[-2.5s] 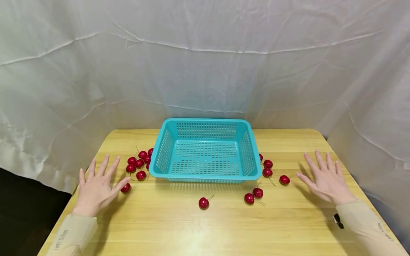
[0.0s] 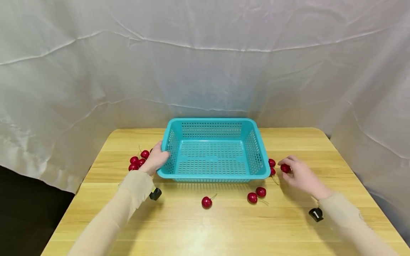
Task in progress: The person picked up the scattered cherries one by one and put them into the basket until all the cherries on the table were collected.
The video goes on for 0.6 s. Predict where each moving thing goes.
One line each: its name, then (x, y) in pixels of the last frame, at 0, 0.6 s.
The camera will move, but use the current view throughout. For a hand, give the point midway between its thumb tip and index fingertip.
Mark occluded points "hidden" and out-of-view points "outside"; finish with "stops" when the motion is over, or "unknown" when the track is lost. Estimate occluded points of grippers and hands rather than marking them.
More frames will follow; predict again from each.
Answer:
red cherry: (286, 168) (258, 137)
right hand: (282, 169) (252, 140)

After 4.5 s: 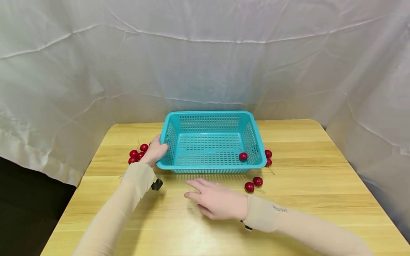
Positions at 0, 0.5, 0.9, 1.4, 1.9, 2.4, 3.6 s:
red cherry: hidden hidden hidden hidden (208, 204) (211, 183) (228, 123)
right hand: (193, 200) (195, 201) (201, 204) (203, 203) (208, 207) (207, 191) (220, 129)

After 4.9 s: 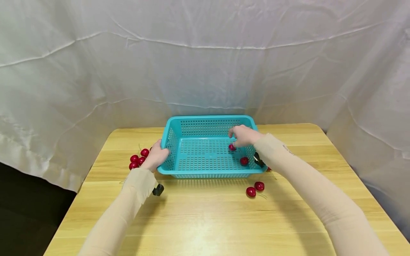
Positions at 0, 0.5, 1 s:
red cherry: (232, 147) (233, 155) (233, 155)

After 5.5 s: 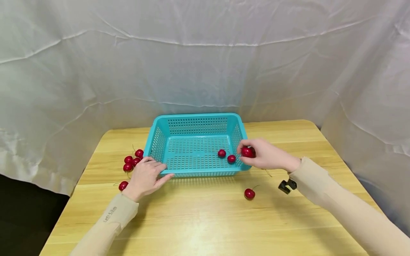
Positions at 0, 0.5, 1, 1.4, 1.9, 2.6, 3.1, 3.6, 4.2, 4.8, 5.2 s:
red cherry: (247, 151) (236, 138) (231, 137) (230, 138) (223, 149) stops
right hand: (241, 158) (233, 143) (231, 141) (228, 138) (226, 138) (237, 134) (264, 141) (259, 173) (250, 196) (249, 203) (254, 202)

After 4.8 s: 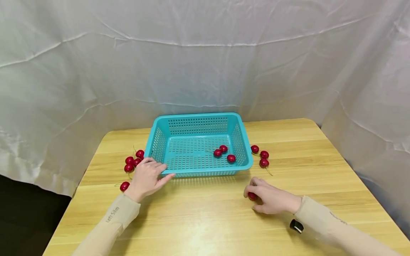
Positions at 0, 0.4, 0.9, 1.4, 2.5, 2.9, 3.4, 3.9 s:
red cherry: (252, 196) (255, 197) (258, 195) (263, 186) (265, 146) (250, 136) (231, 129) (214, 132)
left hand: (170, 175) (170, 175) (170, 175) (170, 176) (166, 157) (155, 139) stops
right hand: (251, 202) (255, 201) (259, 200) (262, 190) (258, 150) (244, 140) (228, 133) (216, 135)

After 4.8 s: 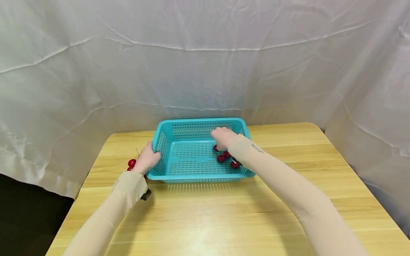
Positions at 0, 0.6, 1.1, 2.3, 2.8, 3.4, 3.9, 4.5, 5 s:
red cherry: hidden hidden (266, 168) (266, 168) (266, 168) (267, 168) (267, 170) (265, 173) (265, 176)
right hand: (216, 142) (222, 140) (224, 137) (263, 131) (268, 152) (268, 168) (265, 171) (264, 176) (266, 180)

